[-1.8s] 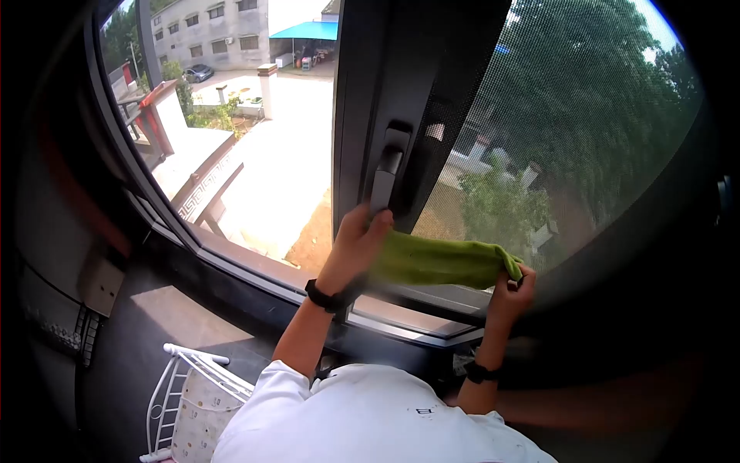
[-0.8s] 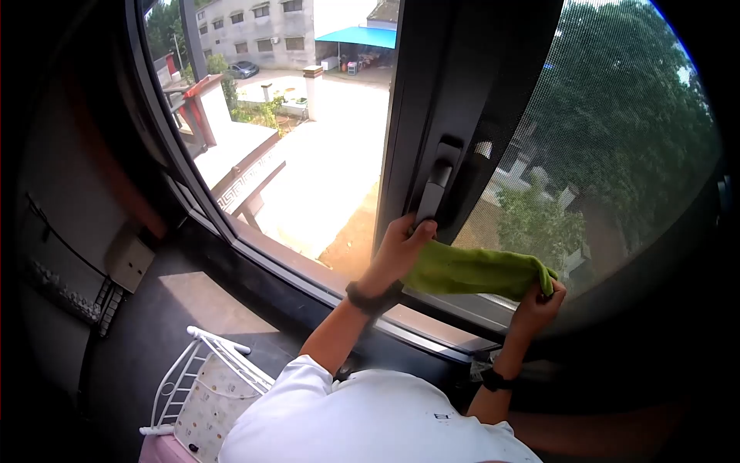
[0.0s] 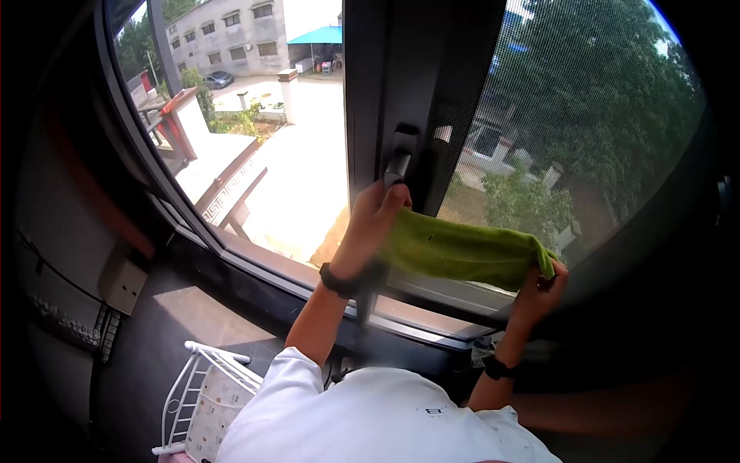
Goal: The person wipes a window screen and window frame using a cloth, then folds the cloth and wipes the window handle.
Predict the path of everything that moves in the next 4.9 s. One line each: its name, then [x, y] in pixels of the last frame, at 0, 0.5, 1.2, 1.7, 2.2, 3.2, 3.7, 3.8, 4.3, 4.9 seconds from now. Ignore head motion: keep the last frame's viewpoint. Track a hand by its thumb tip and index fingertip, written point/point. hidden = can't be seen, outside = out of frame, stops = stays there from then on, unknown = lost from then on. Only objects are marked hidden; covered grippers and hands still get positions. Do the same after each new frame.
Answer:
left hand: [397, 182]/[407, 205] [385, 191]/[402, 211] [399, 174]/[409, 200] [393, 169]/[407, 196] [391, 172]/[407, 194] [387, 177]/[406, 202] [387, 179]/[406, 198] [388, 195]/[405, 207] [388, 198]/[404, 210] [388, 207]/[399, 216]

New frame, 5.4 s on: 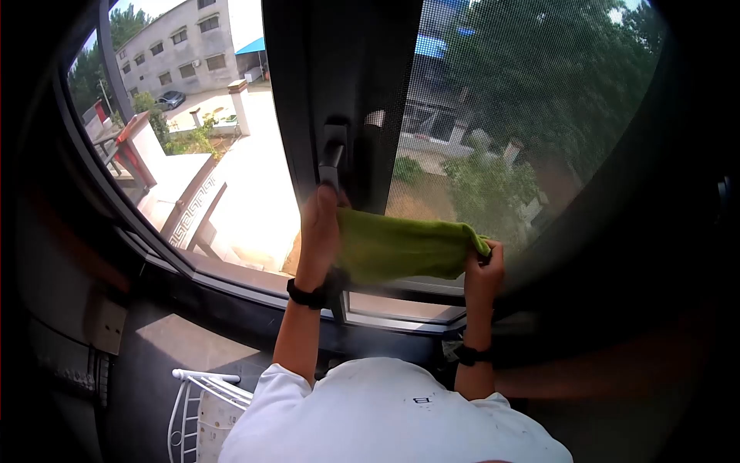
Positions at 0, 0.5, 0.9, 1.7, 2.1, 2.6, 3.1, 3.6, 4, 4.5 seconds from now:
green cloth: [408, 247] [420, 214] [421, 183] [473, 210] [480, 236] [518, 234] [401, 210] [375, 264] [377, 282] [402, 233]
left hand: [322, 188]/[344, 201] [320, 191]/[341, 209] [314, 201]/[334, 205] [427, 304]/[430, 291] [428, 301]/[422, 299] [462, 268]/[462, 258] [397, 295]/[397, 288] [309, 292]/[317, 276] [292, 278]/[294, 270] [301, 210]/[299, 198]
right hand: [474, 244]/[483, 244] [479, 177]/[504, 168] [432, 173]/[465, 135] [487, 193]/[526, 161] [494, 216]/[536, 203] [564, 185]/[598, 178] [374, 222]/[363, 189] [430, 220]/[430, 205] [495, 225]/[495, 213] [544, 219]/[554, 213]

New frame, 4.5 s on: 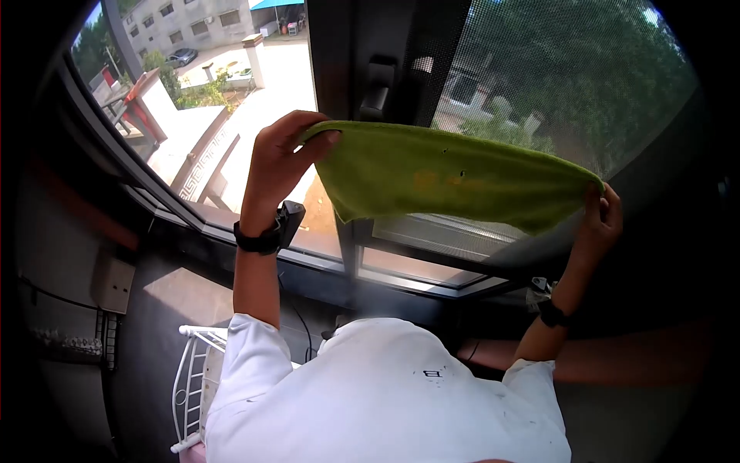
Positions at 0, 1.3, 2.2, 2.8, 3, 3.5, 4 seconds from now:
green cloth: [449, 177] [448, 164] [452, 173] [467, 199] [467, 201] [470, 202] [464, 240]
left hand: [335, 140]/[332, 128] [390, 107]/[402, 111] [363, 119]/[371, 108] [382, 134]/[374, 127] [400, 148]/[384, 125] [390, 148]/[377, 118] [389, 140]/[381, 122]
right hand: [589, 186]/[597, 182] [566, 217]/[576, 202] [586, 179]/[595, 191] [584, 238]/[589, 245] [578, 239]/[583, 244] [568, 243]/[578, 249] [535, 309]/[554, 312]

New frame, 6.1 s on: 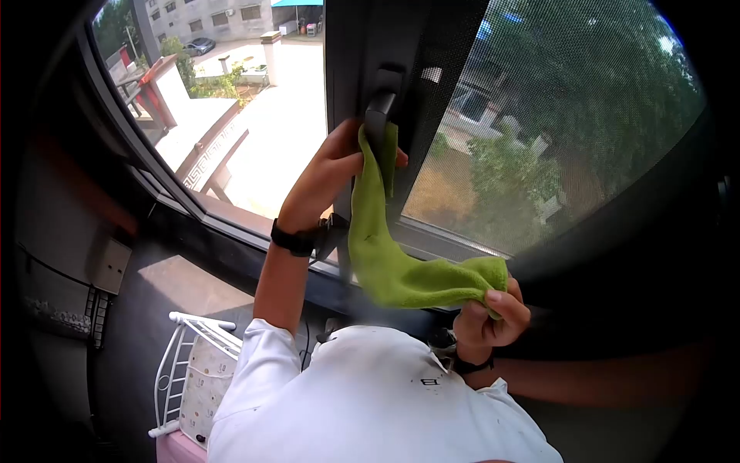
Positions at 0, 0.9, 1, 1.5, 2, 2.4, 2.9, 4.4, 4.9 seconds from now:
green cloth: [391, 264] [378, 247] [387, 250] [415, 231] [409, 247] [413, 231] [401, 229] [370, 200] [367, 211]
left hand: [377, 159]/[388, 128] [357, 142]/[368, 133] [348, 123]/[370, 131] [350, 130]/[360, 126] [336, 128]/[369, 116] [359, 155]/[375, 128] [351, 174]/[371, 129] [392, 160]/[392, 138] [393, 161]/[392, 140]
right hand: [467, 302]/[494, 292] [443, 269]/[452, 260] [459, 268]/[469, 259] [525, 255]/[537, 252] [533, 287]/[546, 284] [526, 279]/[538, 275] [500, 283]/[514, 282] [385, 154]/[386, 141] [374, 166]/[370, 151]

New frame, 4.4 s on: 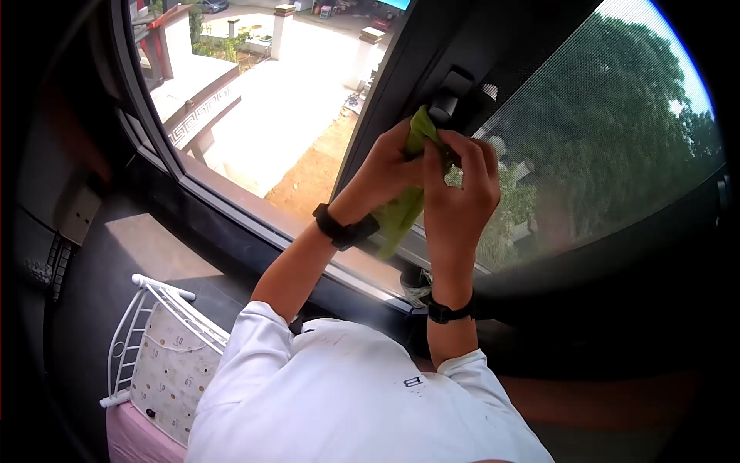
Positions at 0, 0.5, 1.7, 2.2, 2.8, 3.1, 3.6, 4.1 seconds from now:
green cloth: [407, 191] [401, 201] [400, 190] [416, 178] [406, 183] [431, 182] [434, 174] [436, 176]
left hand: [439, 156]/[440, 134] [436, 157]/[438, 136] [432, 163]/[439, 141] [429, 153]/[441, 137] [415, 150]/[421, 130] [424, 163]/[434, 128] [429, 177]/[444, 148] [424, 167]/[423, 154]
right hand: [439, 148]/[444, 136] [423, 157]/[427, 141] [414, 175]/[407, 143] [443, 179]/[443, 152] [434, 197]/[447, 171] [477, 199]/[488, 190] [481, 169]/[487, 168] [483, 162]/[491, 160]

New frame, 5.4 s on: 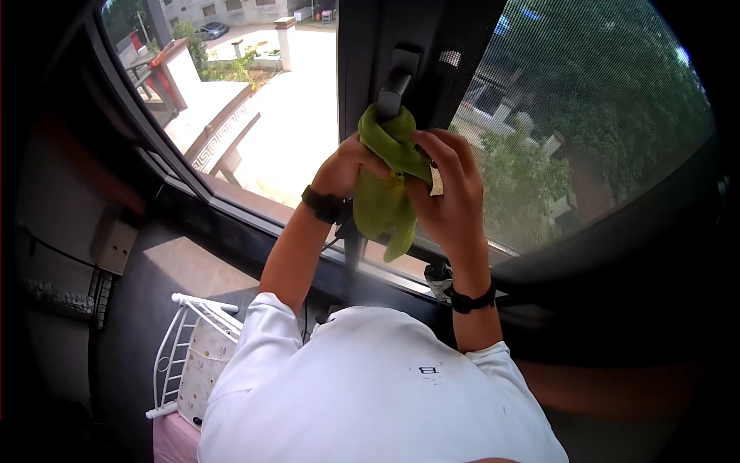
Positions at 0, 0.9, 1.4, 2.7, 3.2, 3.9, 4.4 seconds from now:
green cloth: [387, 177] [406, 201] [421, 230] [459, 290] [419, 280] [429, 278] [406, 329]
left hand: [381, 168]/[403, 138] [386, 171]/[402, 138] [391, 178]/[399, 142] [422, 296]/[424, 296] [371, 295]/[372, 293] [377, 290]/[378, 284] [354, 318]/[356, 318]
right hand: [419, 172]/[422, 135] [457, 250]/[462, 238] [472, 314]/[476, 298] [502, 286]/[498, 283] [456, 269]/[452, 268] [469, 273]/[465, 270] [454, 327]/[454, 324]

